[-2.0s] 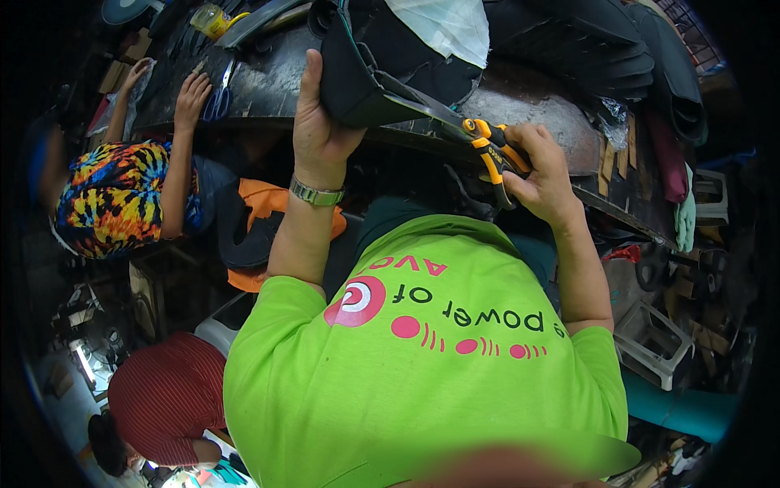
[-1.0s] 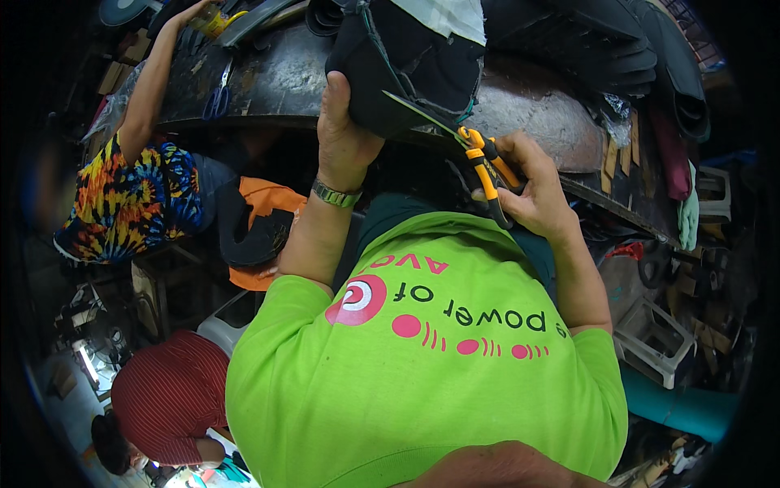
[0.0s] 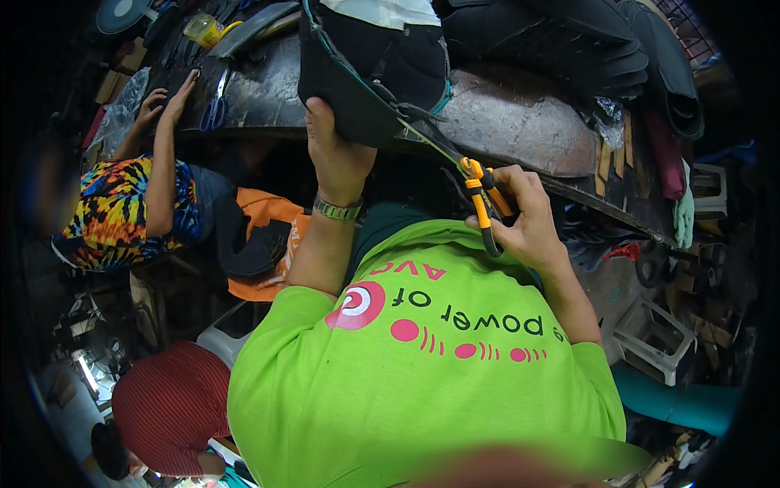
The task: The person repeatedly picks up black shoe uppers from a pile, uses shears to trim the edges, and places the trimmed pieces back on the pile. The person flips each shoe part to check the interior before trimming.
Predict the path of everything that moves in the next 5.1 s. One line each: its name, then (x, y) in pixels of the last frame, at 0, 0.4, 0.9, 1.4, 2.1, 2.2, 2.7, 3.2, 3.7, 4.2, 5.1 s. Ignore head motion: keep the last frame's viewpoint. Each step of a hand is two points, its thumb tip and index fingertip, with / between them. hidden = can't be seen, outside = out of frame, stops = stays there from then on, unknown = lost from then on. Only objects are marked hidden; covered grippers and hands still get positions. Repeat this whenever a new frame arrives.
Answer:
orange and black shears: (473, 174) (469, 166) (464, 163) (461, 164) (544, 134) (580, 134) (553, 137) (594, 141) (554, 159) (507, 141) (519, 129)
black shoe upper with green and white lining: (375, 67) (383, 70) (401, 76) (400, 72) (392, 72) (437, 65) (470, 118) (459, 123) (412, 119) (399, 119) (372, 113)
left hand: (294, 113)/(337, 82) (303, 106)/(344, 78) (315, 104)/(357, 79) (320, 101)/(361, 82) (357, 134)/(362, 118) (407, 149)/(399, 133) (428, 173)/(428, 154) (403, 183)/(402, 170) (352, 183)/(338, 173) (336, 188)/(322, 179) (282, 161)/(304, 148)
right hand: (469, 223)/(491, 178) (466, 211)/(491, 172) (463, 208)/(487, 176) (466, 203)/(478, 181) (522, 163)/(538, 155) (547, 158)/(561, 153) (563, 168)/(578, 156) (602, 174)/(617, 161) (571, 189)/(551, 176) (531, 166)/(504, 168) (507, 167)/(528, 156)

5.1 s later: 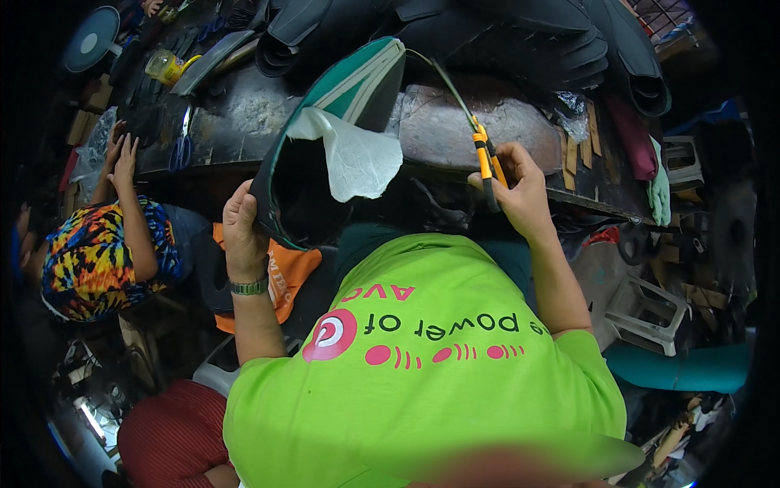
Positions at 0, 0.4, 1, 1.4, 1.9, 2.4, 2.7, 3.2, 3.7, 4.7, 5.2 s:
orange and black shears: (480, 137) (476, 125) (471, 142) (487, 134) (472, 136) (481, 145) (483, 149) (487, 155) (482, 168) (472, 164) (496, 120)
black shoe upper with green and white lining: (331, 140) (334, 148) (338, 170) (330, 167) (338, 166) (346, 167) (345, 167) (347, 172) (346, 176) (341, 176) (278, 67)
left hand: (249, 200)/(270, 184) (247, 194)/(266, 187) (241, 194)/(269, 193) (242, 197)/(266, 194) (257, 196)/(268, 199) (258, 193)/(275, 195) (258, 191)/(274, 195) (256, 193)/(275, 196) (258, 190)/(280, 190) (252, 199)/(275, 191) (228, 168)/(233, 137)
right hand: (472, 177)/(492, 162) (469, 169)/(500, 150) (481, 179)/(483, 160) (487, 175)/(498, 154) (481, 172)/(486, 157) (479, 181)/(491, 166) (483, 189)/(491, 170) (489, 194)/(494, 173) (508, 204)/(468, 169) (478, 199)/(483, 186) (502, 156)/(506, 148)

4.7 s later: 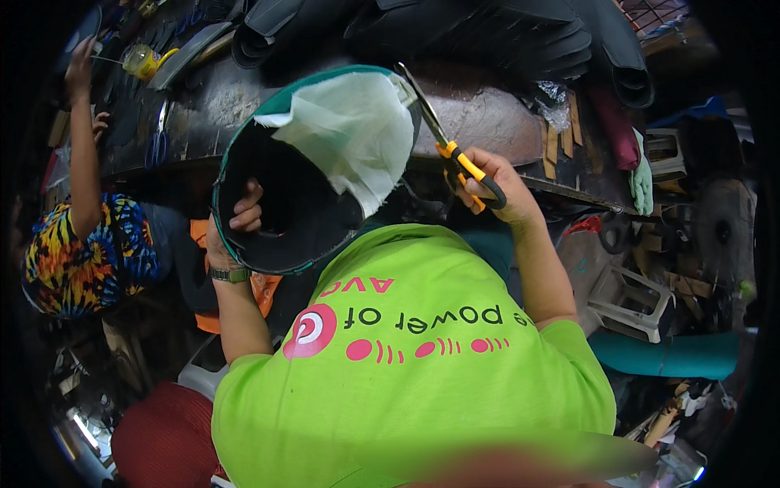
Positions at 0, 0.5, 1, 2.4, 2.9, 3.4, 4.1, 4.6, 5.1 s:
orange and black shears: (451, 152) (475, 108) (471, 101) (459, 103) stops
black shoe upper with green and white lining: (317, 167) (253, 55) outside outside stops
left hand: (227, 193)/(250, 185) (201, 160)/(206, 129) outside (171, 422)/(185, 400) unknown
right hand: (457, 188)/(462, 175) (481, 144)/(486, 137) (474, 134)/(480, 127) (469, 136)/(476, 125) stops

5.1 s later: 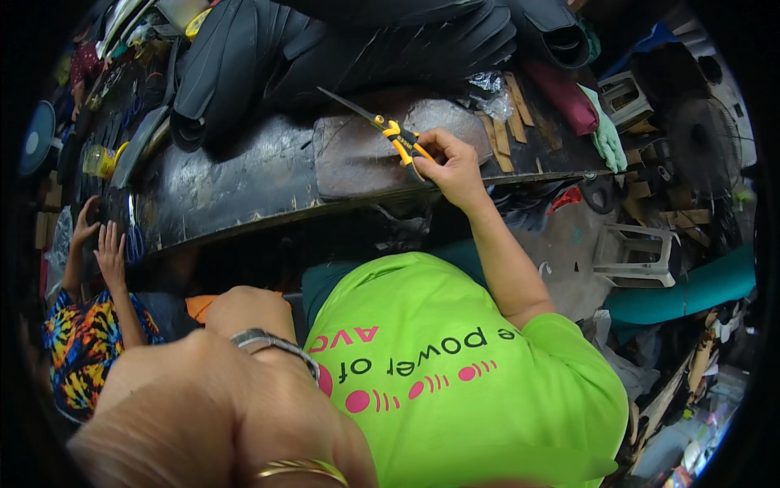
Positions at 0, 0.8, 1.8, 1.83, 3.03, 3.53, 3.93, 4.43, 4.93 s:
orange and black shears: (392, 131) (398, 130) (453, 105) (450, 105) (439, 184) (453, 189) (455, 174) (456, 175) (435, 194)
black shoe upper: (225, 63) (231, 59) (324, 192) (329, 190) (315, 193) (312, 196) (313, 196) (312, 195) (313, 210)
left hand: outside (220, 127)/(201, 119) (273, 237)/(265, 225) (287, 242)/(280, 228) (283, 212)/(261, 228) (281, 215)/(258, 230) (281, 215)/(257, 232) (283, 217)/(259, 233) (287, 259)/(263, 258)
right hand: (413, 161)/(417, 147) (422, 157)/(421, 146) (445, 141)/(450, 130) (446, 142)/(451, 131) (456, 194)/(454, 208) (466, 203)/(472, 213) (461, 209)/(476, 191) (475, 203)/(482, 187) (456, 213)/(458, 210)

